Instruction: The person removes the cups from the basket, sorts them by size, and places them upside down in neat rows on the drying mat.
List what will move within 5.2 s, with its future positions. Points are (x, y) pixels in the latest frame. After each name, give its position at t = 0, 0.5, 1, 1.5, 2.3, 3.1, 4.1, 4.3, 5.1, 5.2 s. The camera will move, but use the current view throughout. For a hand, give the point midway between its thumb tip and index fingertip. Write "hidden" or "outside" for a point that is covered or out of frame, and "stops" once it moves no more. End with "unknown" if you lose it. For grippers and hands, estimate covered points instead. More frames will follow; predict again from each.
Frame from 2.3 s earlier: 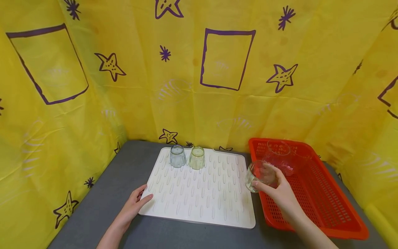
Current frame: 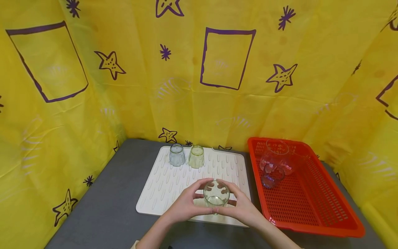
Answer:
small green glass: (216, 194) (213, 193) (213, 189) (214, 188) (215, 197) (213, 189) (220, 167) (219, 165) (217, 161) (217, 161)
left hand: (213, 196) (209, 191) (204, 186) (203, 187) (204, 194) (200, 188) (145, 184) (144, 186) (147, 190) (147, 190)
right hand: (212, 195) (216, 193) (215, 192) (215, 192) (215, 199) (216, 191) (221, 167) (221, 164) (218, 158) (217, 157)

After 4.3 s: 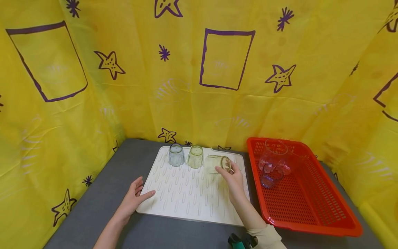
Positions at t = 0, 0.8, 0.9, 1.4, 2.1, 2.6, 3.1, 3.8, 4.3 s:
right hand: (220, 164) (217, 158) (216, 157) (213, 156) (215, 155) (217, 155) (229, 159) (263, 161) (277, 165)

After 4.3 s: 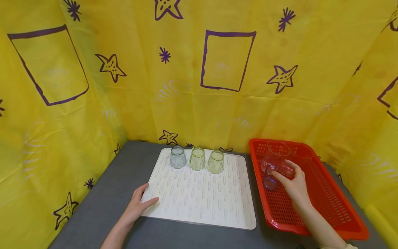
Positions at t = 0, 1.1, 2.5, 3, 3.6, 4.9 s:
small blue glass: (274, 179) (274, 179) (277, 173) (268, 172) (248, 175) (219, 192)
left hand: (150, 193) (150, 194) (149, 191) (154, 189) (178, 187) (213, 193)
right hand: (279, 167) (275, 177) (281, 169) (270, 167) (248, 171) (216, 189)

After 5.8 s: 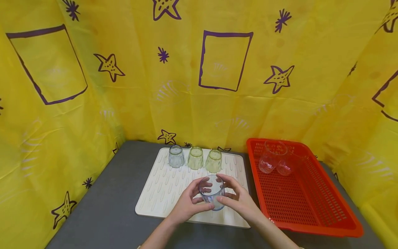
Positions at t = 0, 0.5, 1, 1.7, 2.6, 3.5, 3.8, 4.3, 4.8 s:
small blue glass: (212, 192) (209, 186) (209, 186) (211, 194) (211, 189) (224, 174) (234, 167) (235, 164) (233, 163)
left hand: (209, 192) (203, 187) (202, 187) (199, 189) (198, 187) (158, 183) (143, 186) (143, 191) (144, 191)
right hand: (215, 187) (215, 189) (212, 189) (213, 195) (214, 191) (227, 174) (235, 166) (235, 161) (233, 160)

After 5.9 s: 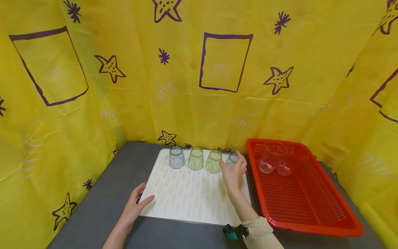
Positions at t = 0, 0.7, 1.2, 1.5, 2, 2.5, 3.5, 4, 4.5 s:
tall clear pink cup: (291, 163) (291, 163) (291, 163) (291, 163) (291, 163) (291, 161) (300, 157) (304, 156) (286, 158)
right hand: (228, 157) (246, 153) (281, 146) (294, 146) (301, 151) (300, 153) (307, 151) (310, 146) (293, 149)

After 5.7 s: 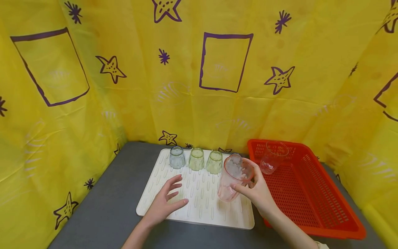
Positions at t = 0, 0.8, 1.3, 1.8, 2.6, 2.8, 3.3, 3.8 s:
tall clear pink cup: (234, 178) (218, 190) (215, 192) (208, 189) (208, 185) (208, 185) (210, 191) (209, 196)
left hand: (182, 188) (211, 192) (212, 194) (206, 190) (200, 184) (199, 184) (191, 183) (193, 189)
right hand: (236, 173) (217, 185) (215, 186) (218, 187) (214, 190) (215, 191) (217, 195) (217, 197)

